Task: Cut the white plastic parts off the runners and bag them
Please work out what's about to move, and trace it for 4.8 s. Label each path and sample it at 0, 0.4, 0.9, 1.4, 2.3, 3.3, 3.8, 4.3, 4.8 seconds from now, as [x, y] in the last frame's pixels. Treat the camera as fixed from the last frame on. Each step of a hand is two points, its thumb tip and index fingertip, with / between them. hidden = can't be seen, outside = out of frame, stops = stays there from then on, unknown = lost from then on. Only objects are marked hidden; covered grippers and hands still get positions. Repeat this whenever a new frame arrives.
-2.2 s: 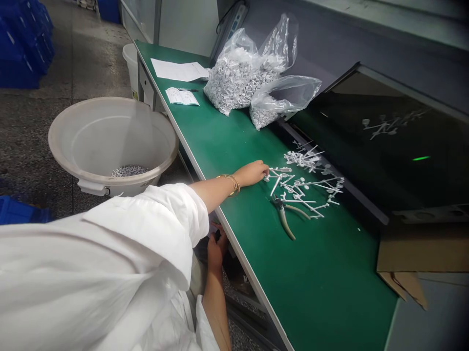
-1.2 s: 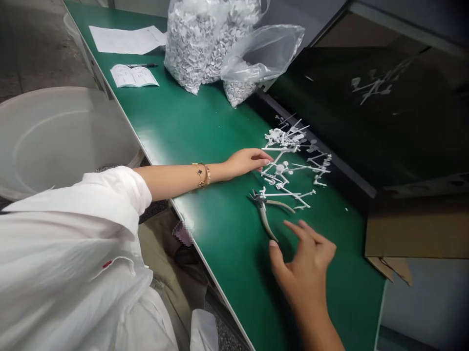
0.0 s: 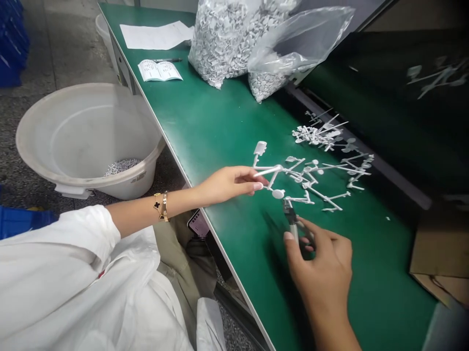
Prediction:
grey-handled cutting pliers: [293, 222] [276, 225] [274, 228] [274, 228] [263, 229] [277, 230] [276, 231] [301, 230] [288, 231]
white plastic runner: [270, 173] [263, 183] [264, 188] [264, 190] [255, 187] [261, 194] [263, 196] [308, 192] [300, 200]
left hand: [265, 187]/[267, 186] [266, 198]/[264, 197] [264, 202]/[263, 202] [264, 203]/[264, 204] [264, 199]/[252, 209] [263, 210]/[252, 211] [262, 210]/[254, 209] [282, 209]/[278, 225] [267, 193]/[254, 202]
right hand: [288, 233]/[296, 220] [271, 235]/[276, 224] [269, 235]/[273, 224] [268, 236]/[271, 223] [259, 232]/[265, 223] [271, 235]/[273, 225] [274, 236]/[274, 227] [291, 237]/[295, 225] [279, 236]/[285, 222]

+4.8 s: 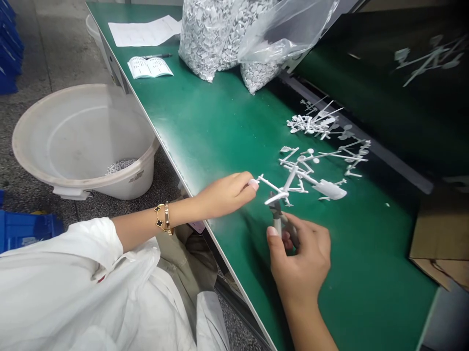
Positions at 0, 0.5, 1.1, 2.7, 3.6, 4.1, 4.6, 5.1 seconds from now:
grey-handled cutting pliers: [280, 220] [269, 223] [271, 230] [285, 220] [333, 227] [323, 225] [275, 221] [266, 222]
white plastic runner: [289, 188] [274, 214] [268, 219] [260, 213] [292, 230] [281, 230] [277, 184] [275, 185]
left hand: [258, 183]/[246, 194] [252, 197]/[244, 198] [250, 207]/[238, 202] [254, 204]/[243, 199] [258, 203]/[261, 210] [260, 220]/[257, 214] [253, 189]/[240, 199] [250, 192]/[234, 197]
right hand: [271, 226]/[277, 213] [264, 227]/[265, 216] [267, 233]/[262, 223] [279, 230]/[276, 214] [347, 237]/[307, 219] [340, 237]/[300, 219] [271, 229]/[270, 217] [260, 231]/[265, 215]

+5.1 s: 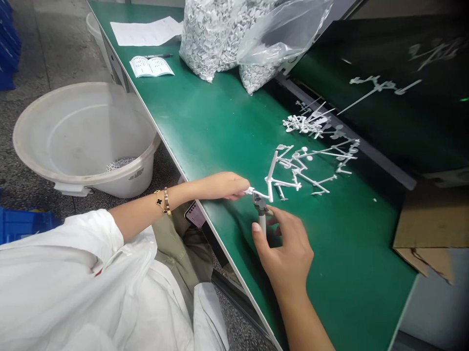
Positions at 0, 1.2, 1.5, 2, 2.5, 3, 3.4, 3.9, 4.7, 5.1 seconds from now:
grey-handled cutting pliers: [263, 214] [265, 217] [280, 215] [331, 192] [303, 174] [282, 195] [256, 217] [269, 219] [258, 209] [255, 208]
white plastic runner: [271, 179] [271, 187] [271, 195] [272, 195] [272, 195] [272, 195] hidden hidden hidden hidden
white plastic runner: [294, 157] [294, 157] [294, 157] [294, 157] [288, 154] [276, 169] [261, 181] [266, 184] stops
small white plastic parts: hidden hidden [249, 188] [238, 162] [229, 163] [226, 168] hidden hidden hidden hidden
left hand: [248, 186]/[233, 190] [260, 181]/[236, 196] [259, 175]/[241, 193] [238, 161]/[234, 166] [232, 156]/[231, 161] [235, 159]/[236, 160] [246, 157]/[232, 171] [260, 173]/[233, 182] [249, 171]/[238, 185] [249, 172]/[237, 185]
right hand: [257, 221]/[262, 207] [261, 221]/[261, 210] [275, 221]/[277, 213] [313, 189]/[314, 190] [286, 158]/[289, 157] [273, 200]/[287, 169] [258, 218]/[257, 198] [268, 220]/[273, 206] [248, 214]/[259, 202] [247, 213]/[255, 199]

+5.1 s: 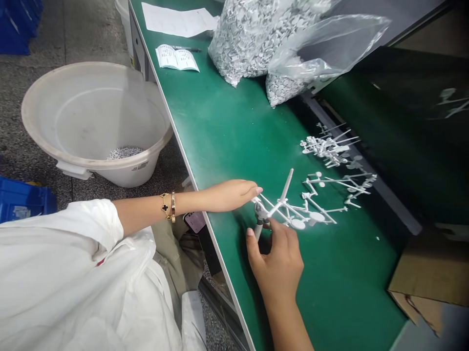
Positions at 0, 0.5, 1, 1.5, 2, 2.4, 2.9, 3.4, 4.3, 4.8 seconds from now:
grey-handled cutting pliers: [261, 225] [261, 225] [262, 232] [260, 225] [259, 225] [254, 224] [258, 222] [301, 276] [279, 250] [274, 234]
white plastic runner: [281, 204] [281, 205] [276, 214] [271, 209] [271, 209] [271, 209] [271, 209] [289, 224] [257, 225] [252, 204]
left hand: [262, 188]/[246, 198] [260, 191]/[247, 200] [260, 183]/[245, 194] [244, 165]/[244, 169] [244, 161]/[241, 169] [245, 164]/[242, 169] [247, 163]/[239, 170] [280, 197]/[249, 206] [274, 207]/[251, 211] [262, 195]/[246, 203]
right hand: [252, 228]/[262, 216] [254, 230]/[260, 219] [254, 235]/[259, 230] [249, 230]/[260, 219] [250, 229]/[261, 219] [246, 228]/[253, 220] [249, 226]/[258, 218] [279, 279]/[274, 249] [266, 256]/[258, 254] unknown

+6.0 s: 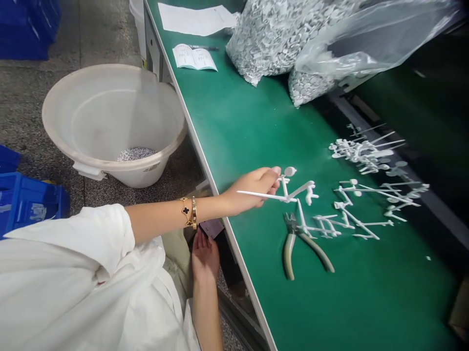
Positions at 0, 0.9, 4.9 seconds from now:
smartphone with pink case: [211, 228] [199, 233] [197, 232]
right hand: [207, 234]/[206, 233] [190, 242]/[190, 235] [191, 244]/[185, 236]

